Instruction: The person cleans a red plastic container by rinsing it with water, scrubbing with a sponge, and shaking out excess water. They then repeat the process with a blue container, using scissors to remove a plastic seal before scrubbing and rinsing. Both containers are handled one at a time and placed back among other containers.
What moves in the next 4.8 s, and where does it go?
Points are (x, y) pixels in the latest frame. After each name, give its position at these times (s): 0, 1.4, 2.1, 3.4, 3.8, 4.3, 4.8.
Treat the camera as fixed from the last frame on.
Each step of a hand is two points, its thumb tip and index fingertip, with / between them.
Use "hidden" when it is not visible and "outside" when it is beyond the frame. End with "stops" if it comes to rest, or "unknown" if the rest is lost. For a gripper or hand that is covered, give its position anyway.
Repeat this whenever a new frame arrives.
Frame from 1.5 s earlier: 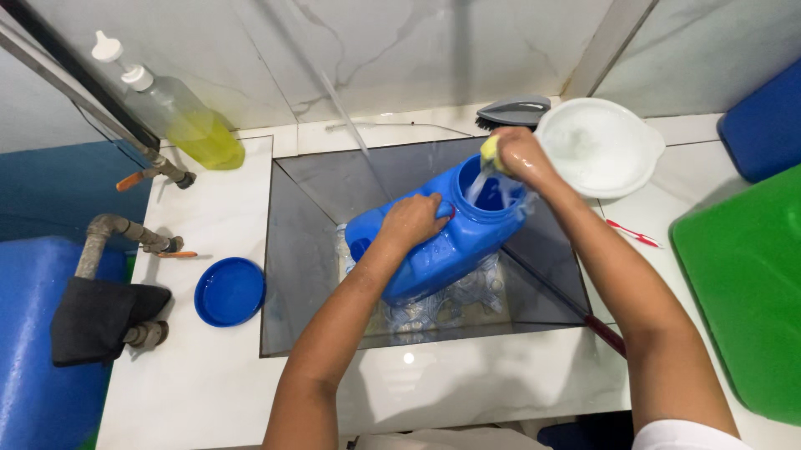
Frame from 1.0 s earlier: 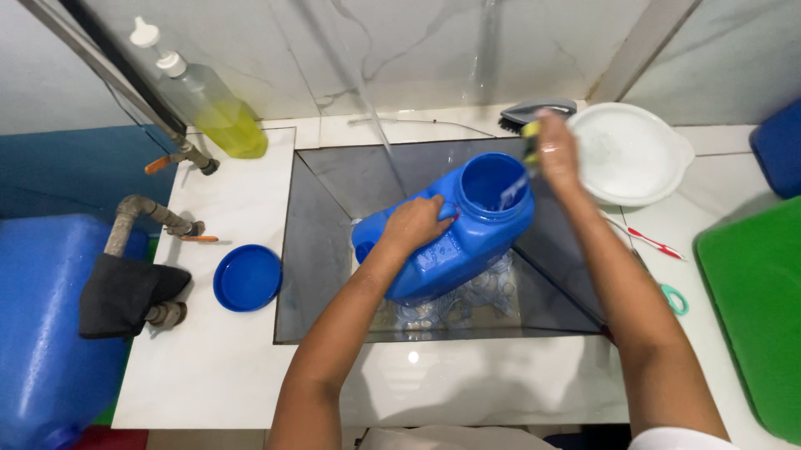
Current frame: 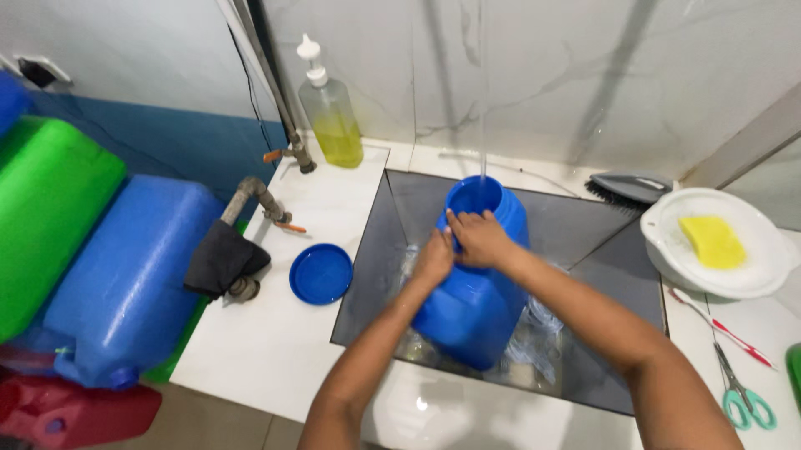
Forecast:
blue jerrycan with wide mouth: (473, 281) (371, 150) (479, 217) (462, 238) (539, 238) (558, 202) (498, 282)
left hand: (449, 231)/(443, 241) (246, 271)/(270, 269) (320, 237)/(351, 241) (312, 240)/(337, 241) (515, 178)/(497, 116) (573, 112)/(558, 58) (477, 263)/(470, 242)
right hand: (456, 246)/(451, 211) outside (634, 138)/(651, 139) (586, 192)/(600, 197) (553, 248)/(545, 243) (556, 231)/(560, 217) (481, 243)/(497, 200)

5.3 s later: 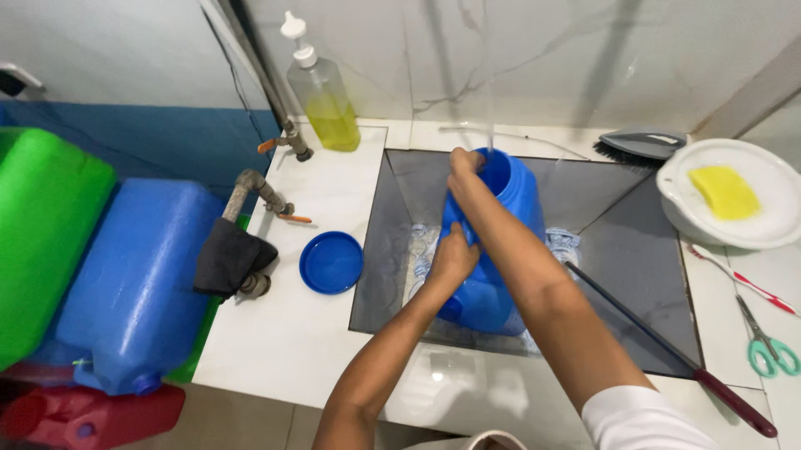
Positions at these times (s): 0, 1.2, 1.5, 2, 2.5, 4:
blue jerrycan with wide mouth: (494, 247) (486, 243) (503, 235) (475, 268) (437, 255) (492, 251)
left hand: (476, 244)/(459, 231) (453, 217)/(442, 209) (483, 200)/(472, 182) (457, 267)/(447, 258) (424, 229)/(401, 233) (467, 195)/(464, 204)
right hand: (425, 163)/(457, 157) (490, 151)/(484, 155) (484, 135)/(478, 142) (491, 157)/(486, 164) (552, 259)/(548, 254) (468, 210)/(461, 176)

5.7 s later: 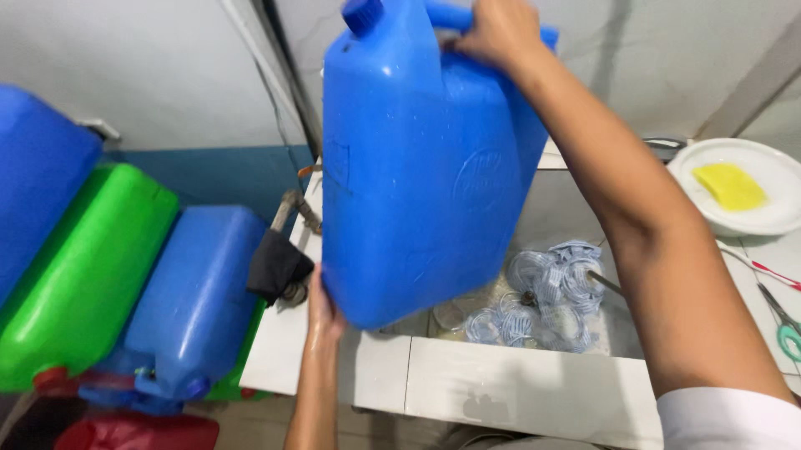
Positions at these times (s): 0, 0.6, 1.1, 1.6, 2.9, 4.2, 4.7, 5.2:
blue jerrycan with wide mouth: (425, 162) (558, 168) (552, 157) (519, 249) (520, 250) (382, 139) (376, 134) (397, 132)
left hand: (304, 255)/(327, 247) (576, 58)/(565, 22) (427, 51)/(431, 34) (493, 236)/(479, 218) (498, 222)/(483, 207) (271, 261)/(299, 251) (272, 257)/(300, 249) (292, 247)/(317, 237)
right hand: (464, 61)/(488, 41) (564, 199)/(551, 194) (605, 171)/(597, 162) (498, 213)/(493, 177) (491, 153)/(485, 156) outside unknown

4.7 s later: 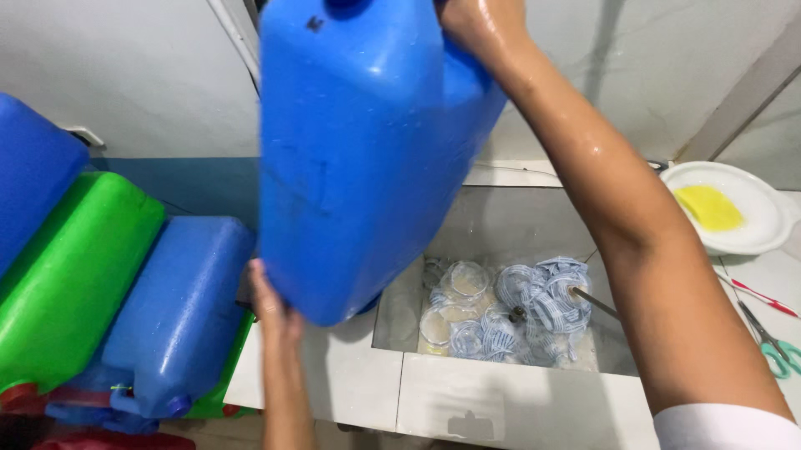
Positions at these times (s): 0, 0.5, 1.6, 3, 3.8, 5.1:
blue jerrycan with wide mouth: (369, 150) (389, 150) (586, 200) (605, 227) (585, 223) (586, 185)
orange valve lever on elbow pipe: hidden hidden (301, 231) (296, 232) (303, 233) (328, 249)
left hand: (262, 271)/(289, 263) (282, 261)/(307, 251) (292, 210)/(294, 215) (301, 228)/(274, 218) (308, 237)/(284, 223) (427, 245)/(406, 219)

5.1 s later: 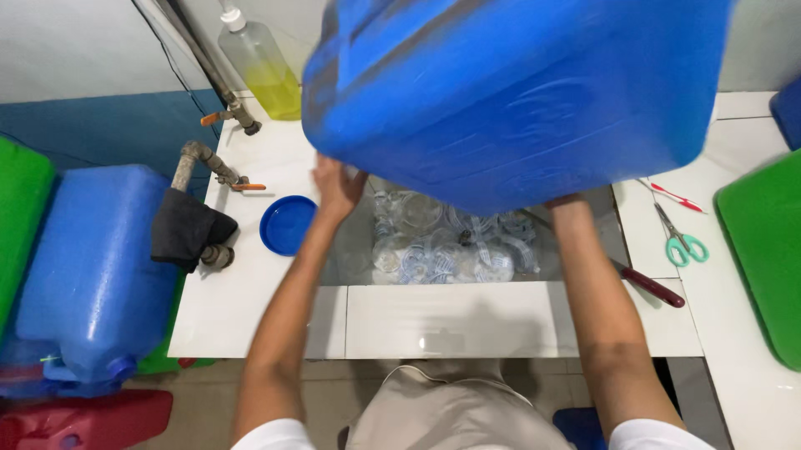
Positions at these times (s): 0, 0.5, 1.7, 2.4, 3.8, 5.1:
blue jerrycan with wide mouth: (519, 94) (502, 195) (518, 240) (518, 240) (513, 237) outside
round blue screw lid: (288, 225) (289, 225) hidden (427, 91) (590, 235) outside
orange tap handle: (212, 119) (212, 119) (212, 119) (206, 108) (230, 136) hidden
left hand: (368, 175)/(342, 148) (317, 229)/(314, 224) (434, 123)/(432, 115) (236, 109)/(212, 97) (518, 246)/(515, 232) outside
right hand: (533, 128)/(525, 113) (541, 160)/(546, 144) (418, 83)/(412, 89) (437, 135)/(425, 120) (597, 200)/(600, 199) outside

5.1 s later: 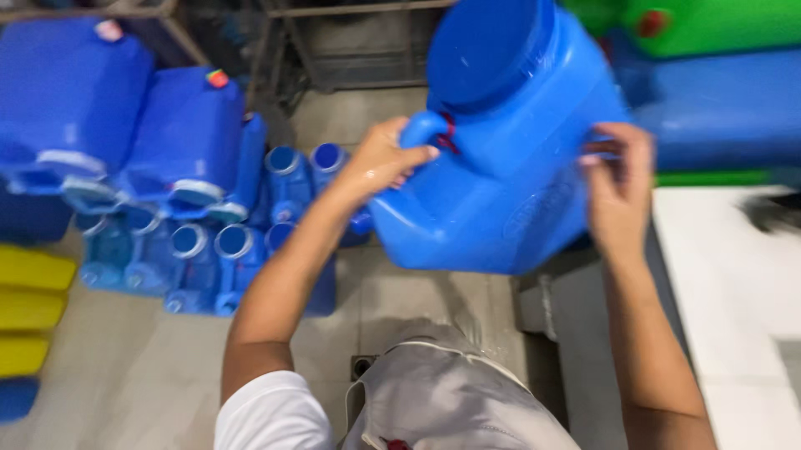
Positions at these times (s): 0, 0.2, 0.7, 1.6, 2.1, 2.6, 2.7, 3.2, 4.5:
blue jerrycan with wide mouth: (507, 156) (426, 154) (397, 143) (423, 122) (423, 123) (423, 123) (423, 123) (423, 123) hidden
round blue screw lid: (491, 48) (426, 79) (388, 67) (410, 66) (387, 51) hidden hidden hidden hidden
left hand: (435, 153)/(429, 143) (425, 153)/(412, 153) (380, 113)/(376, 108) (318, 144)/(317, 141) (234, 144)/(232, 134) (176, 255)/(178, 251) (225, 268)/(230, 270) (309, 284)/(305, 285) unknown
right hand: (589, 164)/(600, 142) (446, 180)/(441, 159) (396, 143)/(402, 129) (410, 116)/(425, 98) (326, 125)/(321, 125) (267, 185)/(264, 187) (278, 199)/(277, 200) (342, 213)/(339, 214) outside

